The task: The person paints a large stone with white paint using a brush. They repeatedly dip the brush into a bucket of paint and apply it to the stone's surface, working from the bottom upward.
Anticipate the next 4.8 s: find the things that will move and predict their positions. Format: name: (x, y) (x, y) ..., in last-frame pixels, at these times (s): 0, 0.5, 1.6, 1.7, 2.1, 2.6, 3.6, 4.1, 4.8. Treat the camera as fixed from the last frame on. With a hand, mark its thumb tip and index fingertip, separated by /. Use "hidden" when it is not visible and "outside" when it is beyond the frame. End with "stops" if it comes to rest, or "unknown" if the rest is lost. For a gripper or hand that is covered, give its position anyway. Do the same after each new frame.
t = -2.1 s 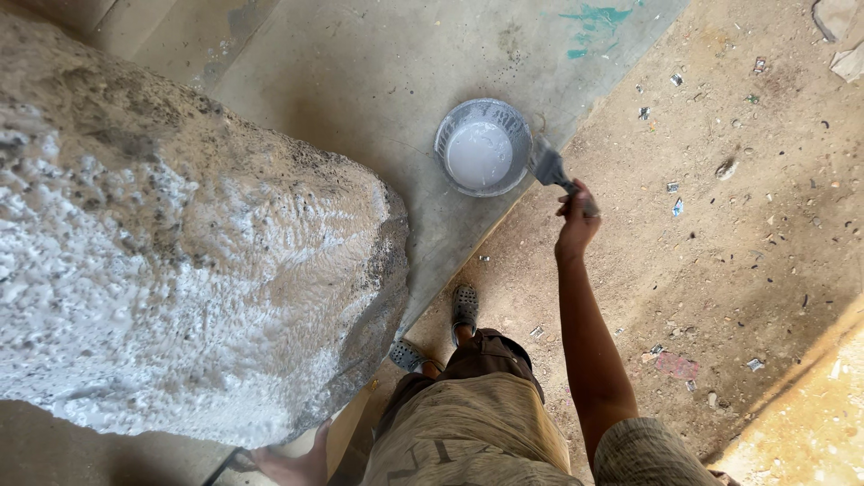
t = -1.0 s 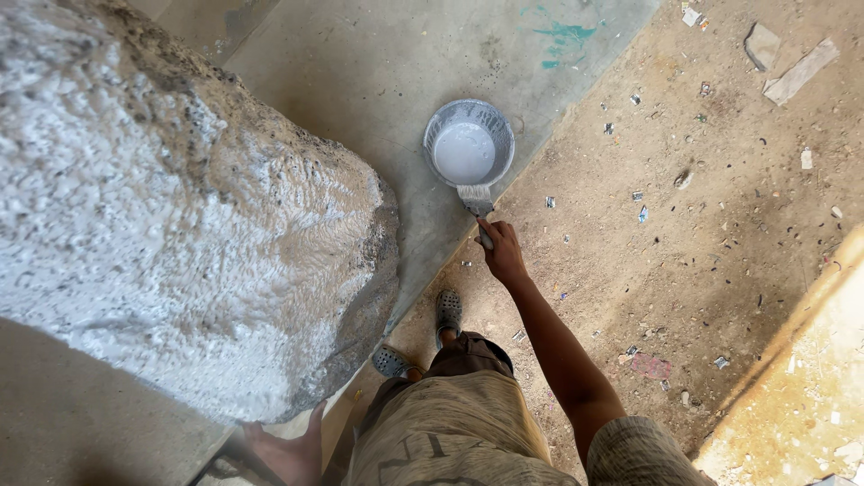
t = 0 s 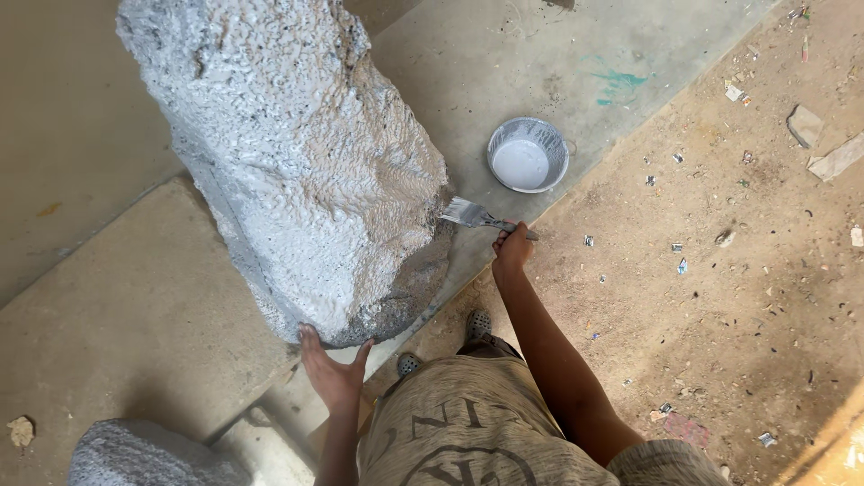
paintbrush with gray paint-covered handle: (486, 220) (479, 206) (461, 223) (467, 216) (466, 219) (453, 215) (461, 206) stops
right hand: (523, 218)/(504, 218) (513, 206)/(497, 206) (490, 216)/(477, 217) (497, 218)/(484, 217) (498, 204)/(485, 212) (480, 186)/(481, 196) (486, 188)/(477, 202) (490, 194)/(482, 209) (494, 195)/(481, 200)

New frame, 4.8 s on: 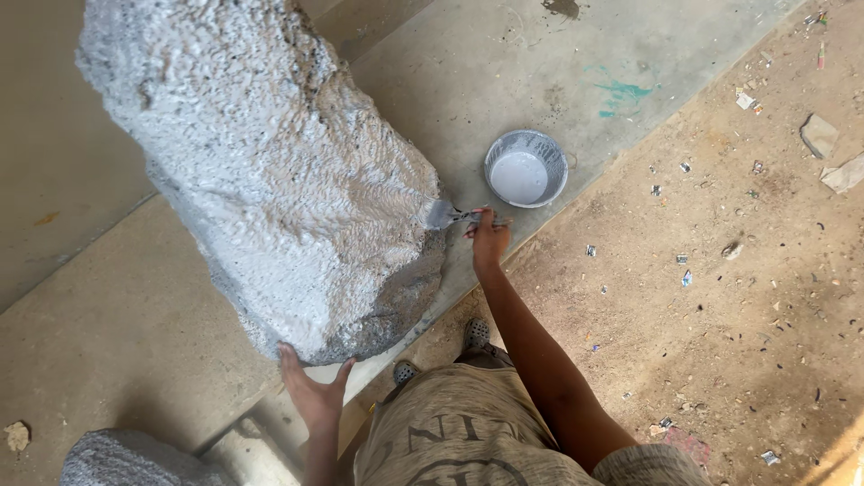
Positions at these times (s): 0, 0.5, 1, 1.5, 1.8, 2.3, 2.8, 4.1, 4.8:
paintbrush with gray paint-covered handle: (460, 216) (461, 220) (469, 217) (466, 198) (474, 182) (466, 184) (476, 200) (469, 232) (466, 227)
left hand: (354, 361)/(285, 345) (348, 366)/(275, 351) (344, 369)/(271, 355) (342, 371)/(266, 361) (341, 372)/(268, 365) (341, 378)/(268, 371) (343, 377)/(270, 370) (351, 362)/(278, 347) (353, 363)/(278, 348)
right hand: (489, 205)/(475, 209) (490, 213)/(477, 218) (497, 217)/(483, 214) (489, 181)/(476, 187) (501, 168)/(487, 175) (486, 168)/(475, 175) (504, 191)/(490, 195) (480, 230)/(477, 224) (476, 227)/(473, 221)

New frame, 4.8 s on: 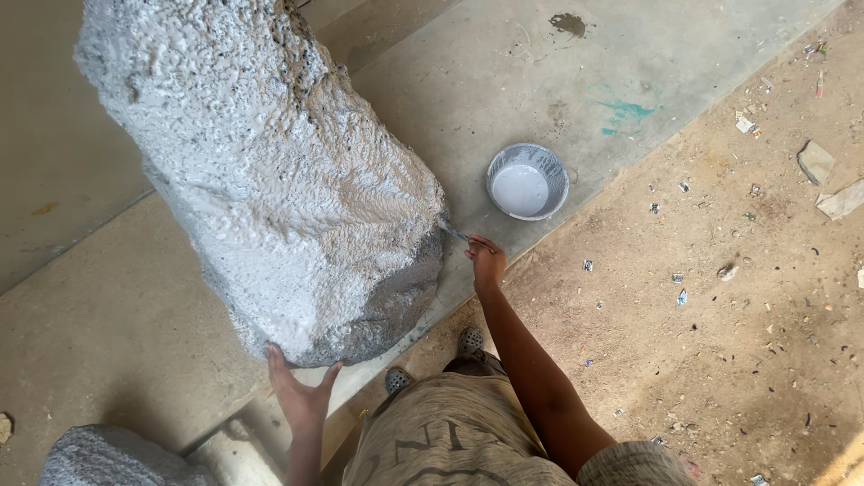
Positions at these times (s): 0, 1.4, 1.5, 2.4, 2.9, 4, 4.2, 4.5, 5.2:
paintbrush with gray paint-covered handle: (462, 236) (461, 211) (474, 204) (467, 205) (482, 203) (466, 212) (466, 204) (472, 191) (448, 154)
left hand: (342, 365)/(269, 346) (339, 368)/(268, 349) (338, 369)/(266, 351) (329, 379)/(257, 368) (327, 381)/(255, 372) stops
right hand: (471, 237)/(469, 231) (490, 214)/(480, 211) (505, 208)/(493, 207) (487, 186)/(476, 196) (506, 189)/(494, 196) (485, 199)/(476, 206) (481, 186)/(473, 194) (493, 178)/(482, 184) (458, 134)/(455, 147)

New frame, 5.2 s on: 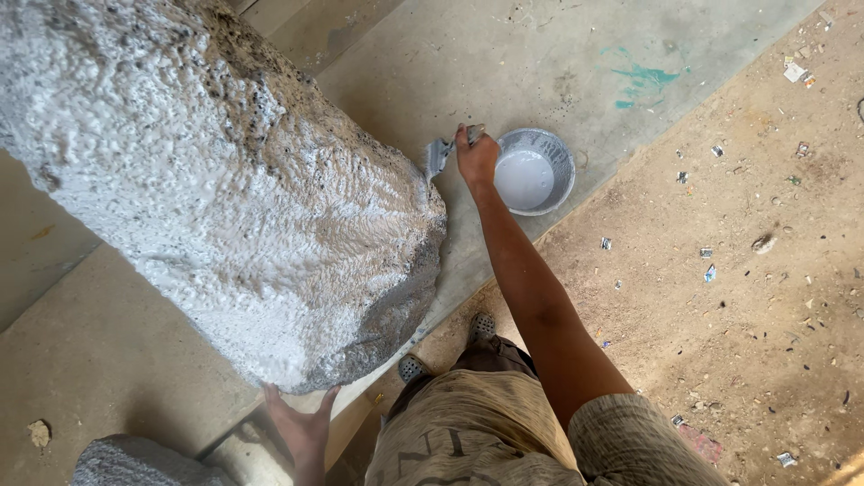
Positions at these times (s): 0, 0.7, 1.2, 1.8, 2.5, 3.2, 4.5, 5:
paintbrush with gray paint-covered handle: (450, 146) (487, 201) (482, 297) (465, 313) (477, 333) (87, 246) outside (39, 143)
left hand: (336, 388)/(268, 385) (345, 379)/(279, 368) (357, 366)/(295, 350) (369, 357)/(311, 336) (365, 356)/(311, 333) (371, 352)/(317, 330) (377, 344)/(321, 321) (377, 345)/(321, 322)
right hand: (459, 123)/(457, 137) (488, 219)/(487, 207) (485, 314)/(480, 303) (474, 329)/(468, 315) (488, 350)/(485, 333) (210, 292)/(98, 298) outside (52, 140)/(42, 126)

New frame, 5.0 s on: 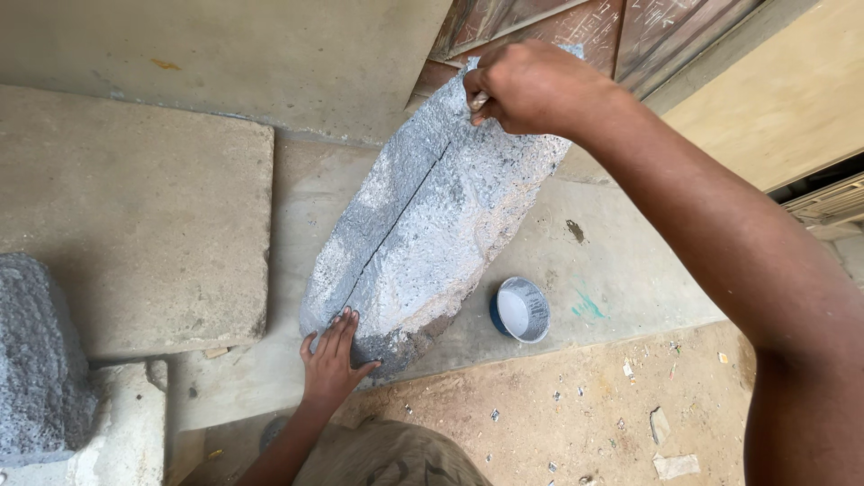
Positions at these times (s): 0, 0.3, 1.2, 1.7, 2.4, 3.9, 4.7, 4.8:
paintbrush with gray paint-covered handle: (479, 101) (486, 51) (484, 83) (487, 68) (728, 212) (550, 365) (695, 152) (673, 91)
left hand: (380, 366)/(354, 316) (379, 367)/(352, 317) (376, 369)/(348, 319) (373, 370)/(346, 319) (364, 379)/(331, 326) (329, 385)/(300, 334) (362, 377)/(331, 322) (365, 374)/(335, 323)
right hand: (496, 109)/(489, 99) (480, 71)/(490, 50) (473, 92)/(476, 77) (490, 67)/(490, 66) (729, 229)/(739, 215) (565, 379)/(554, 371) (754, 189)/(734, 165) (726, 101)/(706, 86)

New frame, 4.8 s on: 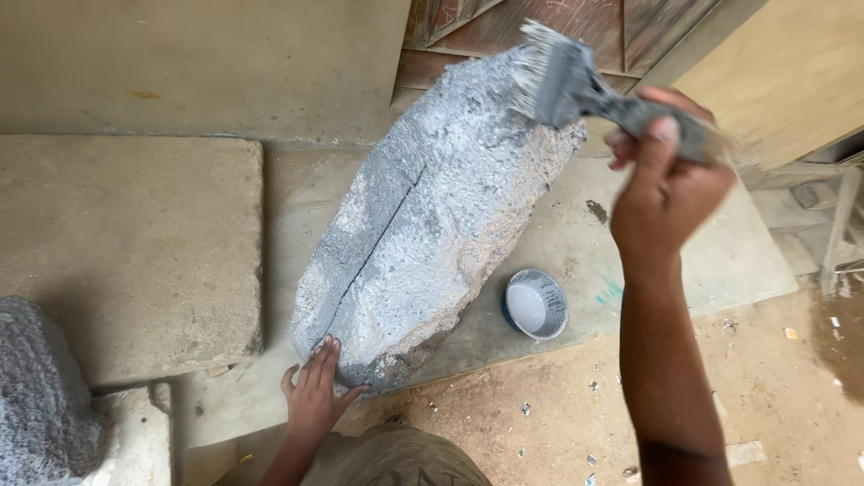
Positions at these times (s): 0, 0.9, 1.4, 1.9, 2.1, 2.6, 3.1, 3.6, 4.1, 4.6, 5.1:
paintbrush with gray paint-covered handle: (607, 104) (506, 63) (497, 61) (502, 35) (474, 50) (474, 56) (486, 74) (468, 80) (445, 108) (469, 39) (422, 141)
right hand: (663, 112)/(645, 94) (516, 64)/(512, 74) (500, 59)/(504, 61) (490, 38)/(501, 43) (477, 59)/(489, 43) (478, 59)/(496, 52) (521, 71)/(496, 46) (490, 83)/(472, 72) (480, 86)/(457, 82) (513, 41)/(471, 34) (454, 124)/(439, 115)

